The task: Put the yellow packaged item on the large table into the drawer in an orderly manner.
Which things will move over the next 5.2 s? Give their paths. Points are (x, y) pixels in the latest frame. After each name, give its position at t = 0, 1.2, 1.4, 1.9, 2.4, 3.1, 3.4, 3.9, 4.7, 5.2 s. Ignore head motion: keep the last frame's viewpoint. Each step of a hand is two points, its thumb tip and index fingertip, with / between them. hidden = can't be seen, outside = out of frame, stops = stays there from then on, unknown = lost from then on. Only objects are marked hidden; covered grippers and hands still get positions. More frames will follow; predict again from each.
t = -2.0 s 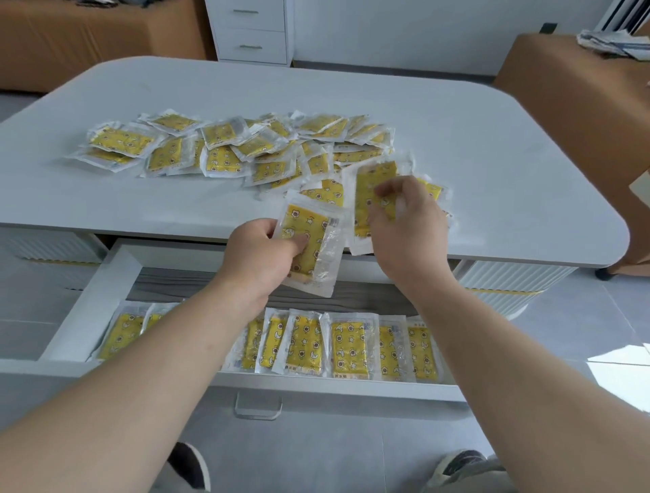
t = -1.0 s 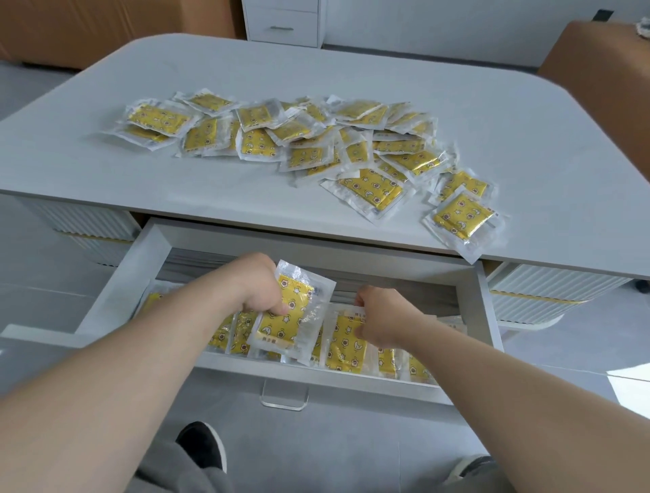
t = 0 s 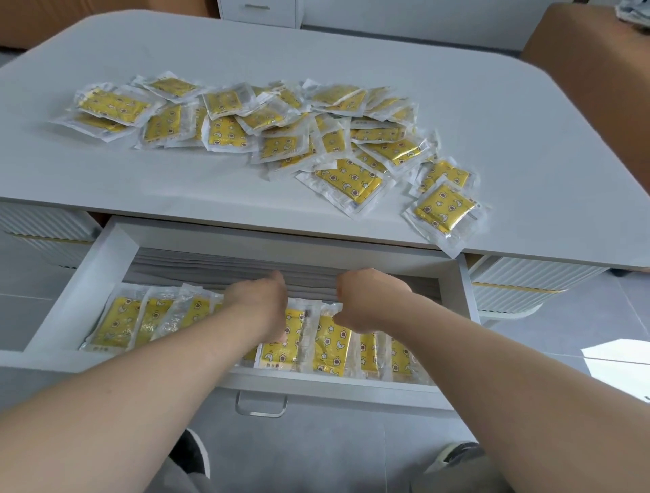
yellow packet in clear wrapper: hidden hidden hidden hidden (287, 191) (273, 156) (267, 143) (238, 187) (231, 324) (226, 334)
yellow packet in clear wrapper: hidden hidden hidden (264, 119) (329, 143) (324, 169) (345, 145) (330, 154) (281, 243) (263, 296)
yellow packet in clear wrapper: hidden hidden hidden (219, 114) (242, 129) stops
pile of yellow packets: (254, 122) (263, 122) (274, 124) (309, 138) (332, 138) (324, 127) stops
left hand: (278, 329)/(266, 281) (160, 73)/(122, 70) (173, 100)/(161, 100) (256, 153)/(241, 139) (280, 164)/(281, 129) (287, 179)/(263, 126) (284, 149)/(231, 123) (239, 177)/(236, 169) (245, 315)/(234, 281) (235, 317)/(230, 285)
right hand: (350, 310)/(347, 306) (174, 144)/(188, 100) (178, 142)/(190, 118) (251, 187)/(255, 162) (343, 213)/(345, 187) (349, 184)/(344, 194) (372, 158)/(377, 157) (329, 163)/(335, 161) (290, 236)/(290, 221) (280, 292)/(277, 274)

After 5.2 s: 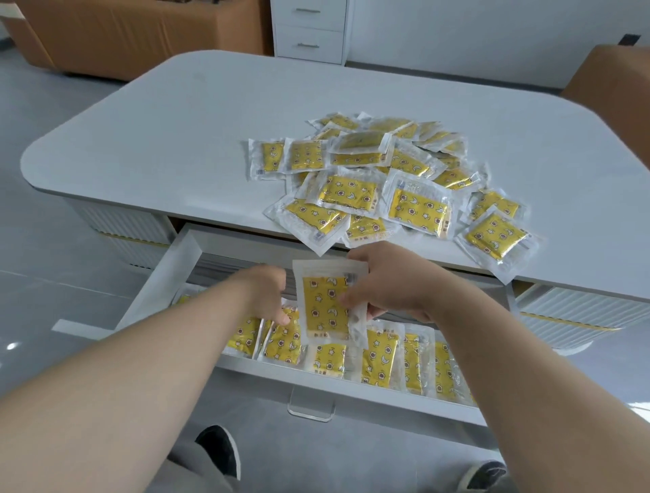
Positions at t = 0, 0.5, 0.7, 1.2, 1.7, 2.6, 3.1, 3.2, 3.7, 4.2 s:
yellow packet in clear wrapper: (284, 336) (231, 328) (231, 328) hidden hidden hidden hidden hidden hidden hidden
yellow packet in clear wrapper: (327, 303) (279, 315) (254, 329) stops
yellow packet in clear wrapper: (312, 217) (312, 217) (312, 217) (312, 217) (315, 211) (262, 183) (232, 256) (223, 280) (228, 318) (202, 315)
yellow packet in clear wrapper: (368, 228) (368, 228) (368, 228) (368, 228) (366, 226) (360, 185) (317, 228) (302, 242) (286, 286) (283, 286)
left hand: (289, 323)/(284, 293) (223, 291)/(226, 283) (212, 291)/(218, 285) (258, 247)/(251, 258) (306, 219)/(307, 258) (249, 202)/(250, 188) (248, 254)/(243, 242) (237, 276)/(229, 264) (238, 311)/(212, 276) (240, 302)/(233, 273)
right hand: (342, 301)/(338, 285) (306, 308)/(303, 292) (283, 321)/(275, 316) (279, 293)/(293, 299) (351, 233)/(336, 253) (383, 188)/(396, 217) (348, 209)/(359, 201) (328, 222)/(327, 211) (313, 267)/(290, 267) (312, 272)/(283, 271)

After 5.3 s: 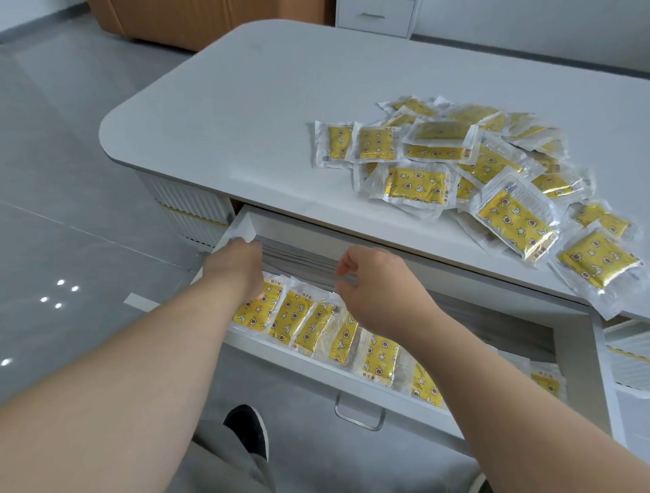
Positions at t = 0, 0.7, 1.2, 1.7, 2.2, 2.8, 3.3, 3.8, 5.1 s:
yellow packet in clear wrapper: (416, 184) (436, 185) (434, 211) (422, 218) (375, 199) (260, 178) (225, 208) (226, 247) (235, 290)
yellow packet in clear wrapper: (517, 222) (509, 202) (511, 209) (524, 192) (439, 204) (294, 301) (231, 288) (226, 304) hidden
left hand: (253, 285)/(254, 256) (413, 199)/(425, 176) (409, 208)/(417, 178) (413, 216)/(392, 190) (371, 207)/(355, 179) (270, 191)/(259, 161) (229, 200)/(214, 174) (235, 239)/(242, 204) (363, 220)/(364, 215)
right hand: (346, 276)/(337, 269) (509, 228)/(518, 187) (516, 239)/(543, 191) (507, 197)/(539, 190) (446, 209)/(449, 189) (304, 307)/(302, 292) (250, 295)/(251, 287) (277, 284)/(291, 299) (391, 263)/(404, 272)

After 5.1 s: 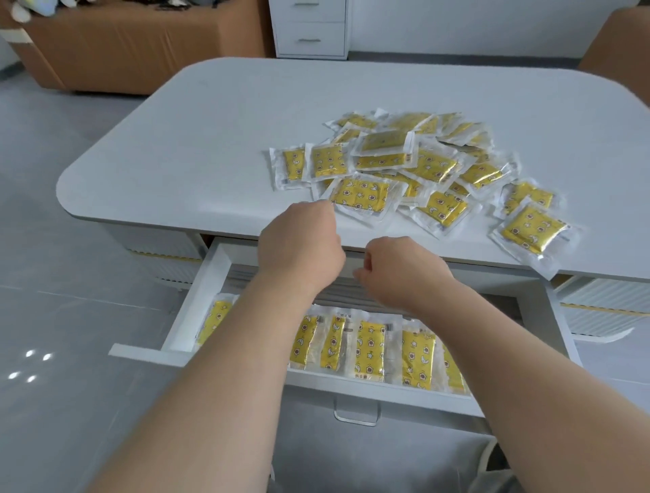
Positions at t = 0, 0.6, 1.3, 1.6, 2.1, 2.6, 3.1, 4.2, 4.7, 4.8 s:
yellow packet in clear wrapper: (362, 194) (362, 212) (362, 236) (368, 242) (304, 298) (278, 331) (277, 333) hidden hidden hidden
yellow packet in clear wrapper: (444, 207) (435, 209) (428, 225) (438, 219) (382, 267) (343, 301) (322, 316) (320, 345) stops
left hand: (326, 232)/(326, 227) (376, 224)/(357, 214) (371, 235)/(335, 196) (370, 226)/(353, 201) (317, 283)/(320, 268) (288, 316)/(290, 300) (280, 328)/(278, 287) (336, 213)/(331, 204) (414, 220)/(395, 184) (424, 220)/(402, 181)
right hand: (359, 266)/(372, 271) (412, 230)/(436, 212) (438, 243)/(443, 179) (431, 219)/(440, 214) (384, 267)/(388, 264) (355, 294)/(347, 274) (334, 307)/(328, 280) (361, 263)/(369, 260) (458, 235)/(471, 211) (471, 237)/(492, 215)

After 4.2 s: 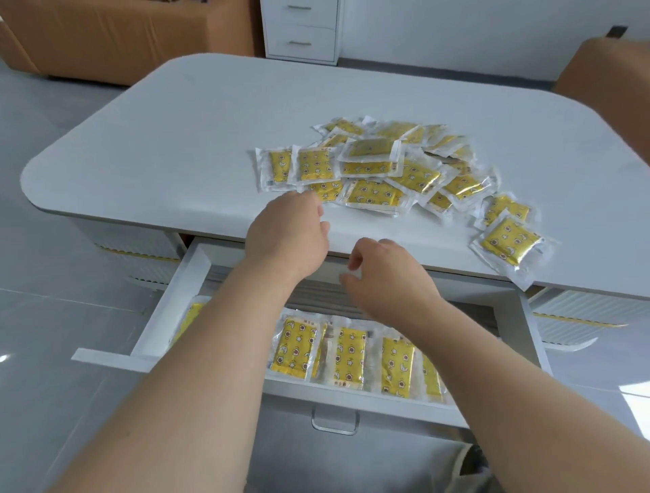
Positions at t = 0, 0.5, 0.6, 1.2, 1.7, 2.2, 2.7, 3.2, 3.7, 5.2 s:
yellow packet in clear wrapper: (374, 194) (381, 194) (380, 194) (381, 220) (371, 242) (372, 242) (387, 235) (419, 233) (398, 259) (334, 328)
yellow packet in clear wrapper: (511, 241) (520, 241) (520, 238) (454, 244) (441, 245) (444, 238) (450, 247) (477, 248) (453, 261) (398, 367)
left hand: (321, 218)/(317, 209) (398, 228)/(381, 192) (408, 229)/(388, 189) (394, 230)/(371, 231) (387, 244)/(354, 223) (389, 241)/(353, 210) (382, 225)/(383, 185) (432, 226)/(426, 203) (417, 258)/(413, 240) (327, 311)/(329, 299)
right hand: (345, 270)/(354, 267) (440, 245)/(454, 222) (453, 247)/(474, 226) (450, 279)/(444, 258) (449, 263)/(461, 231) (442, 254)/(443, 214) (459, 244)/(457, 224) (482, 248)/(537, 204) (458, 262)/(462, 246) (409, 330)/(410, 327)

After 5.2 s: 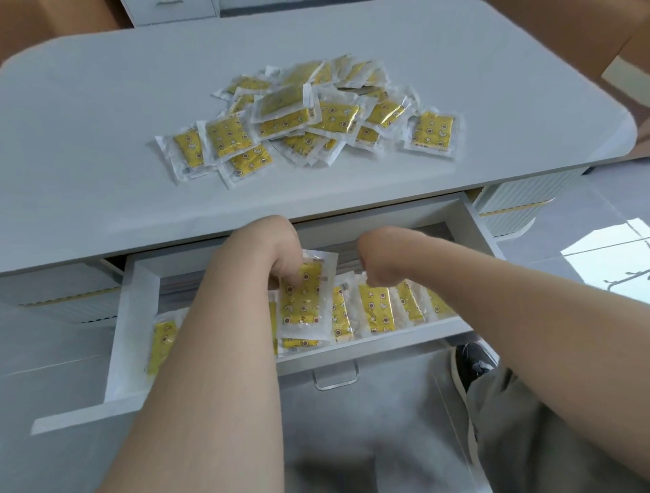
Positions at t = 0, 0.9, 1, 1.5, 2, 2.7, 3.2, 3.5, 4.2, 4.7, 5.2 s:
yellow packet in clear wrapper: (306, 294) (332, 311) stops
yellow packet in clear wrapper: (249, 161) (249, 161) (249, 161) (253, 158) (257, 155) (277, 173) (270, 186) (288, 171) (306, 150) (312, 146) (318, 154)
yellow packet in clear wrapper: (336, 117) (336, 117) (336, 117) (336, 117) (337, 116) (362, 147) (368, 151) (370, 159) (366, 210) (374, 294) (369, 301)
yellow packet in clear wrapper: (227, 136) (227, 136) (227, 136) (227, 136) (229, 132) (242, 147) stops
left hand: (292, 281)/(291, 269) (323, 302)/(317, 269) (342, 284)/(327, 256) (283, 153)/(278, 165) (285, 154)/(246, 142) (278, 178)/(262, 180) (284, 192)/(239, 188) (290, 178)/(265, 167) (303, 146)/(290, 142) (309, 143)/(295, 139) (317, 155)/(300, 146)
right hand: (376, 269)/(375, 267) (385, 232)/(379, 242) (376, 219)/(370, 228) (364, 165)/(354, 159) (359, 136)/(348, 125) (392, 149)/(401, 128) (401, 144)/(405, 129) (397, 142)/(399, 132) (375, 181)/(373, 164) (380, 271)/(367, 263) (368, 283)/(367, 263)

